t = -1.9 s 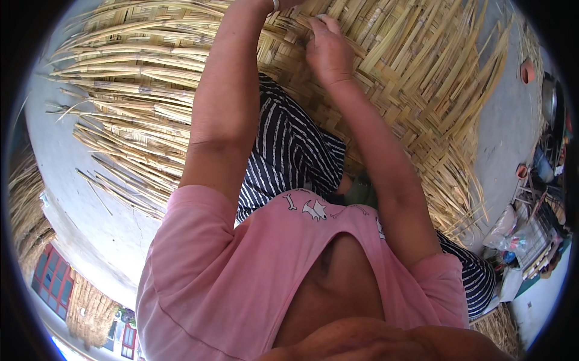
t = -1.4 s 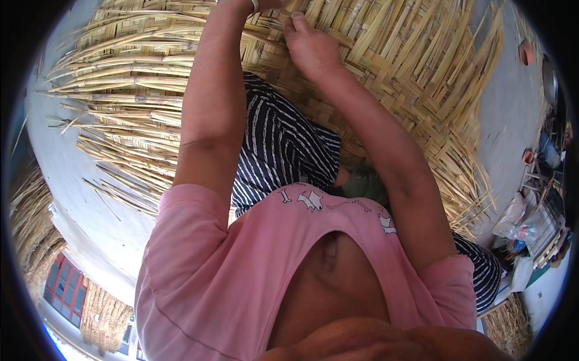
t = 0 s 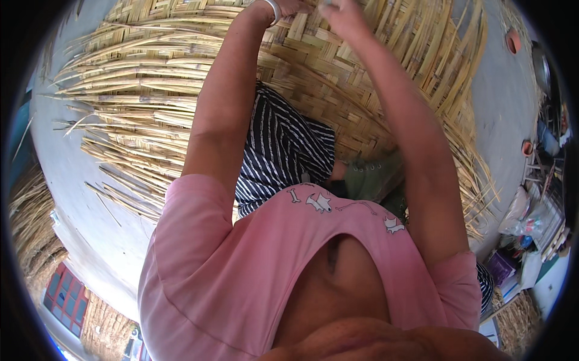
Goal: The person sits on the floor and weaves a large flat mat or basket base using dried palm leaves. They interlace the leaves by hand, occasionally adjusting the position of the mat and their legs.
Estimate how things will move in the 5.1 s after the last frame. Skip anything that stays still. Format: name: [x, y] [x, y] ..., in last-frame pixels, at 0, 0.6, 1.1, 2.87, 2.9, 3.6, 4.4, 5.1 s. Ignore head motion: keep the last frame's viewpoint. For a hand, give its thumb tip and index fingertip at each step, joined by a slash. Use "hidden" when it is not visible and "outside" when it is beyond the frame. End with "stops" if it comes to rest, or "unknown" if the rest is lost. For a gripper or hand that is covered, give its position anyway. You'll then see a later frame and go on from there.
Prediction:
tan flat reed strip: [342, 92] [342, 92] [342, 92] [397, 136] [398, 136] [416, 151] [383, 129] [377, 103]
left hand: [308, 12]/[305, 6] [300, 19]/[292, 16] [299, 26]/[288, 20] [354, 109]/[358, 103] [355, 110]/[358, 104] [391, 135]/[385, 120] [327, 76]/[298, 62] [265, 48]/[238, 44]
right hand: [322, 7]/outside [313, 5]/outside outside [426, 183]/[433, 171] [424, 180]/[432, 168] [437, 166]/[437, 160] [446, 170]/[450, 171] [457, 162]/[461, 166]

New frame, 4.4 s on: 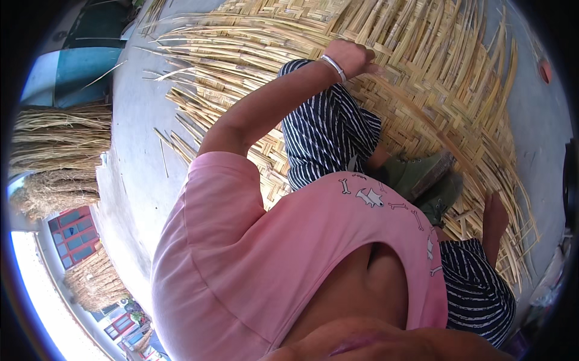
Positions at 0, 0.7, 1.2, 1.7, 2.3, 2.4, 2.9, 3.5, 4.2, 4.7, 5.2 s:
tan flat reed strip: [425, 122] [420, 100] hidden hidden hidden hidden hidden hidden hidden hidden hidden
left hand: [381, 72]/[361, 61] [339, 50]/[321, 45] [387, 100]/[381, 90] [371, 110]/[360, 104] [369, 112]/[359, 103] [369, 113]/[359, 103] [371, 115]/[364, 107] [374, 118]/[366, 109] [371, 113]/[363, 104] [368, 109]/[362, 102] [375, 107]/[368, 101]
right hand: [489, 194]/[493, 198] [501, 190]/[505, 197] [477, 174]/[480, 178] [459, 248]/[464, 244] [432, 285]/[431, 287] [432, 285]/[431, 287] [431, 299]/[428, 303] [430, 299]/[431, 298] [445, 296]/[443, 296] [417, 309]/[415, 311] [450, 316]/[451, 315]

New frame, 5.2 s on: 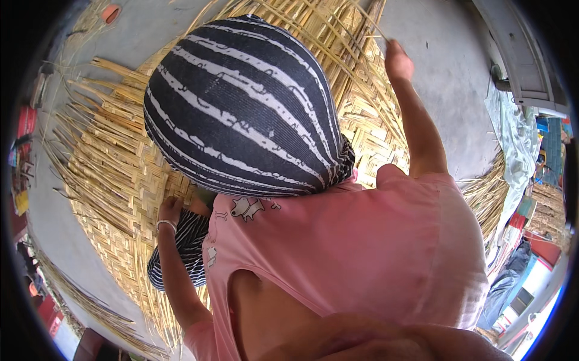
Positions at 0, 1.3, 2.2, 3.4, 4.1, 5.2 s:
long pale yellow reed strip: [366, 16] [302, 6] [119, 125] [128, 172] [123, 207] [142, 204]
left hand: [179, 198]/[178, 203] [171, 170]/[173, 171] [91, 227]/[94, 223] [122, 291]/[130, 301] [135, 153]/[131, 149] [145, 129]/[143, 126]
right hand: [386, 45]/[385, 43] [320, 19]/[319, 19] [199, 41]/[204, 43] [154, 103]/[152, 98] [147, 142]/[145, 141] [142, 101]/[154, 105]

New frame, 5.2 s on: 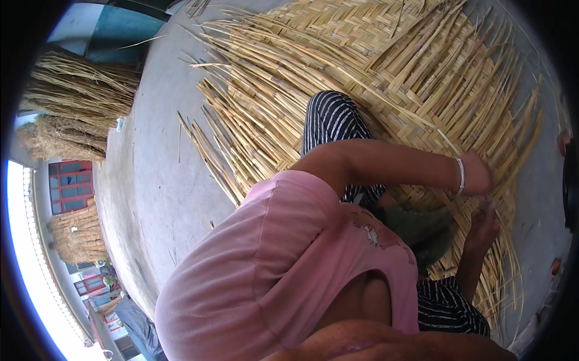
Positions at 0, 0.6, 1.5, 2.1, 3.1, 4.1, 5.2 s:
long pale yellow reed strip: [412, 117] [477, 181] [472, 172] [462, 174] [432, 136] [443, 137] [438, 173]
left hand: [477, 190]/[480, 187] [463, 167]/[464, 161] [446, 153]/[452, 141] [439, 156]/[441, 152] [478, 212]/[481, 208] [437, 120]/[432, 122] [439, 164]/[432, 165]
right hand: [496, 204]/[485, 202] [494, 201]/[487, 195] [505, 216]/[500, 215] [497, 207]/[491, 200] [450, 212]/[452, 199] [478, 196]/[471, 186] [443, 193]/[444, 188]

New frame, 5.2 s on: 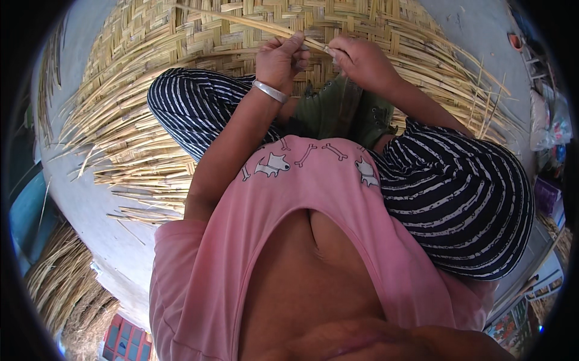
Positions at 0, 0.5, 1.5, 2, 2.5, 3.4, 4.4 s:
long pale yellow reed strip: [308, 42] [308, 54] [302, 49] [272, 33] [317, 38] [293, 34] [303, 32]
left hand: [299, 33]/[295, 40] [297, 46]/[304, 49] [286, 37]/[287, 40] [238, 21]/[242, 21] [315, 41]/[319, 33] [263, 28]/[270, 25] [280, 32]/[281, 27]
right hand: [331, 52]/[329, 47] [327, 67]/[322, 67] [346, 77]/[350, 81] [367, 84]/[374, 82] [343, 61]/[341, 68] [359, 57]/[364, 54] [387, 48]/[360, 31]

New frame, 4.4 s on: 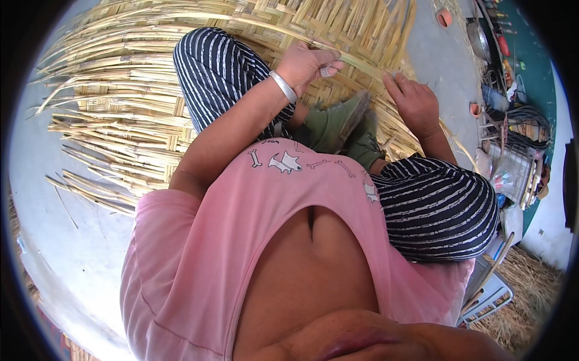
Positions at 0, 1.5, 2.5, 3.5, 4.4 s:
long pale yellow reed strip: [348, 59] [331, 45] [316, 61] [313, 69] [300, 73]
left hand: [334, 50]/[334, 47] [332, 43]/[332, 43] [302, 43]/[313, 48] [304, 58]/[309, 63] [283, 49]/[295, 55]
right hand: [397, 93]/[387, 76] [344, 48]/[347, 46] [325, 65]/[332, 74] [316, 63]/[318, 69] [312, 85]/[321, 89]

